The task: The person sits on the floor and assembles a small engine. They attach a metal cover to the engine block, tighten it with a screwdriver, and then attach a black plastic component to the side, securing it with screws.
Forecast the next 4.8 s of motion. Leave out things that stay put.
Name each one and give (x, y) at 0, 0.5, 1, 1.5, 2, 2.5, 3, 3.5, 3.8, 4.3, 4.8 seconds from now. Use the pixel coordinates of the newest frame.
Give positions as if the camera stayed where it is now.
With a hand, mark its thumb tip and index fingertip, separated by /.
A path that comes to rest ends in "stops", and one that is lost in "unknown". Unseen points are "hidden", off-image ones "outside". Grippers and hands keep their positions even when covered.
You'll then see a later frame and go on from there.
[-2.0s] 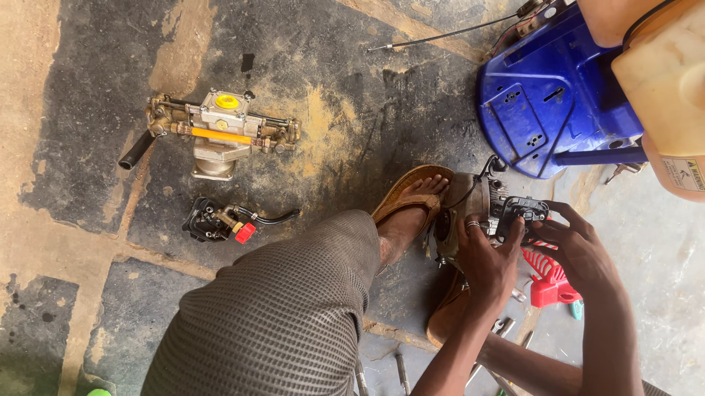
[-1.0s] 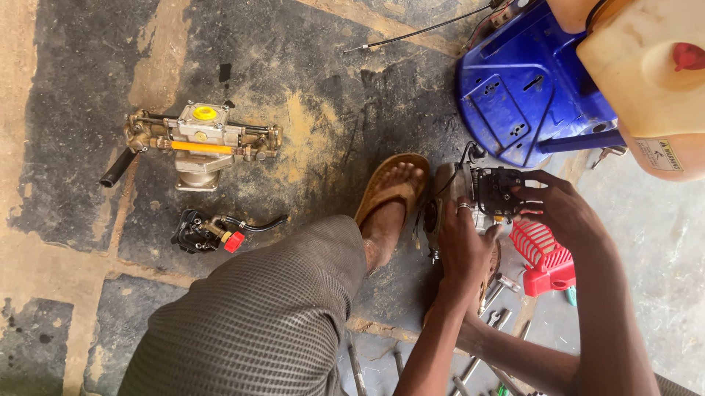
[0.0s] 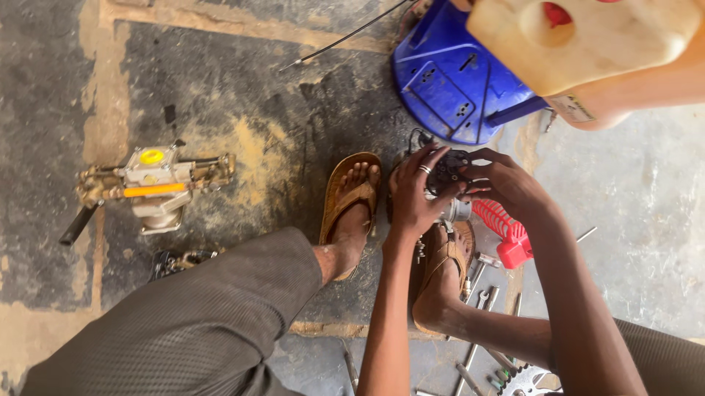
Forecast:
small metal engine block: (443, 206) (441, 209) (447, 209) (453, 208) (458, 204) (451, 205) (446, 208) (446, 207) (447, 208) (452, 208) (451, 212)
teal T-handle screwdriver: (584, 235) (584, 235) (584, 235) (584, 235) (582, 240) (657, 201) (575, 142) (538, 134) (540, 137) (555, 159) (556, 163)
left hand: (468, 187)/(445, 143) (464, 188)/(448, 153) (465, 190)/(450, 158) stops
right hand: (471, 170)/(465, 160) (466, 169)/(459, 166) (470, 174)/(469, 167) (581, 269)/(574, 268) (536, 265)/(548, 237) (621, 214)/(613, 198) (534, 154)/(523, 125) (516, 150)/(504, 121) (513, 150)/(500, 123) (496, 176)/(506, 152) (503, 158)/(505, 143)

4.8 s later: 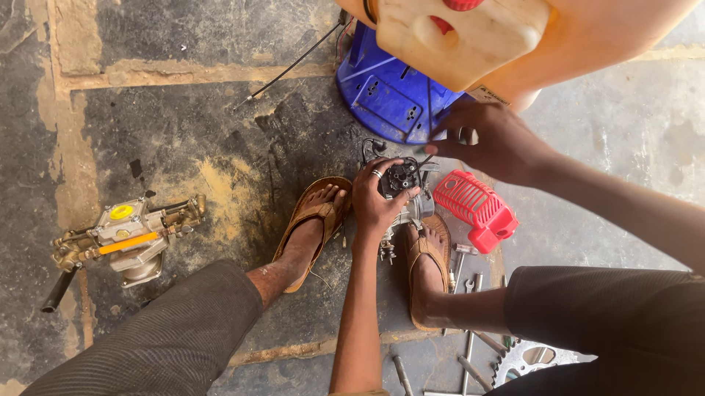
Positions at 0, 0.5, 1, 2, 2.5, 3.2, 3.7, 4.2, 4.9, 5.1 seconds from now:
teal T-handle screwdriver: (434, 153) (447, 160) (451, 155) (441, 156) (431, 153) (427, 156) (429, 152) (434, 145) (445, 160) (441, 158)
right hand: (431, 153)/(432, 139) (425, 155)/(429, 138) (436, 160)/(436, 131) (429, 176)/(445, 149) (466, 178)/(423, 150) (438, 184)/(439, 149) (449, 167)/(448, 144) (432, 157)/(433, 141) (447, 157)/(411, 149) (449, 159)/(429, 153)

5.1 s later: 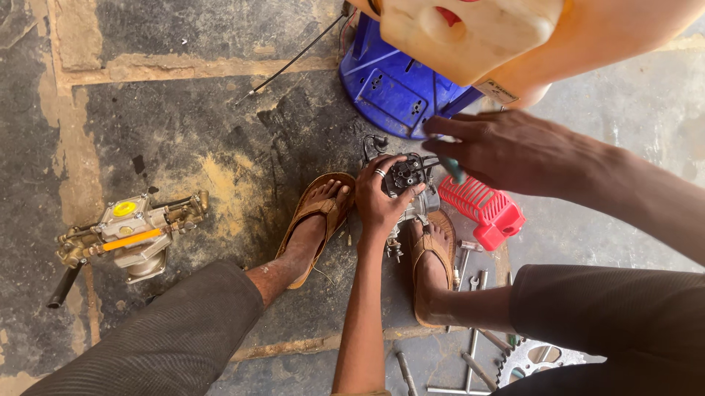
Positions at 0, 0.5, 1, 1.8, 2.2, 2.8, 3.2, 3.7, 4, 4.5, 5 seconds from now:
teal T-handle screwdriver: (446, 164) (442, 154) (437, 149) (437, 155) (439, 154) (433, 160) (441, 149) (444, 155) (440, 149) stops
right hand: (455, 158)/(434, 151) (469, 159)/(433, 130) (456, 144)/(424, 131) (444, 163)/(436, 134) (448, 161)/(452, 137) (432, 157)/(430, 138) (466, 166)/(428, 147) (455, 160)/(436, 134) (439, 163)/(425, 143) (448, 123)/(439, 110) (451, 124)/(434, 112)

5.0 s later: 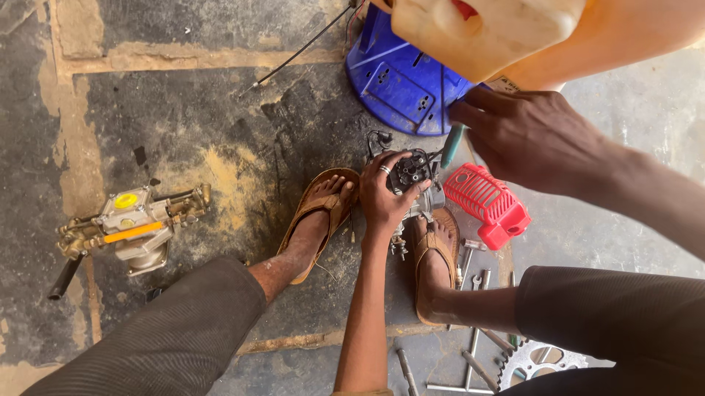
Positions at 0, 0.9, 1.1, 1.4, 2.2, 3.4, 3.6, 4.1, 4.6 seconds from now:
right hand: (463, 123)/(445, 111) (444, 158)/(424, 131) (449, 154)/(459, 138) (451, 160)/(430, 144) (456, 147)/(446, 128) (468, 182)/(433, 155) (450, 158)/(441, 131) (466, 150)/(458, 124) (455, 149)/(480, 164)

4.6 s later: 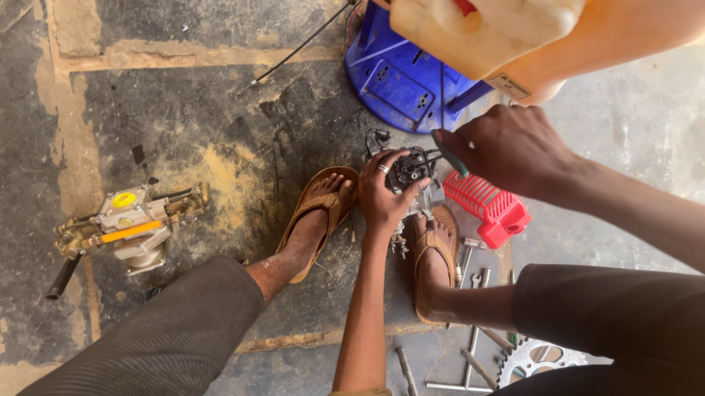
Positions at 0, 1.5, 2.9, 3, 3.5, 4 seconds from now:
teal T-handle screwdriver: (447, 155) (448, 150) (442, 149) (437, 144) (439, 141) (439, 148)
right hand: (454, 148)/(479, 163) (447, 141)/(472, 142) (458, 137)/(474, 128) (458, 130)/(432, 121) (455, 133)/(430, 134) (446, 154)/(434, 126)

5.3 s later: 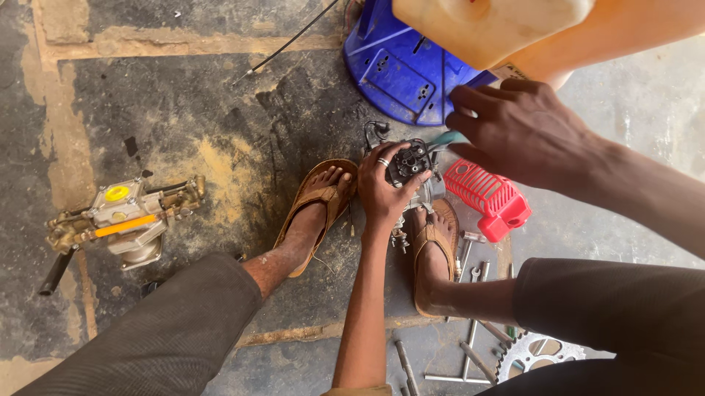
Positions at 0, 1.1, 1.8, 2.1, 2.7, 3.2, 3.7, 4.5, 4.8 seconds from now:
black plastic engine component: (409, 162) (409, 162) (408, 163) (408, 162) (410, 163) (411, 165) (410, 164) (405, 167) (390, 168)
teal T-handle screwdriver: (441, 142) (438, 143) (445, 145) (446, 142) (442, 148) (435, 151) (449, 128) (436, 133) (429, 141)
left hand: (430, 172)/(407, 145) (429, 173)/(407, 145) (428, 173)/(406, 147) (428, 173)/(406, 147) (429, 173)/(407, 146) (429, 174)/(408, 147) (430, 174)/(408, 146) (427, 173)/(407, 146) (413, 179)/(398, 155)
right hand: (446, 149)/(451, 119) (462, 127)/(418, 117) (461, 155)/(483, 150) (454, 139)/(439, 120) (456, 135)/(442, 126) (480, 143)/(453, 129) (436, 132)/(446, 105) (435, 159)/(423, 116) (432, 172)/(413, 117)

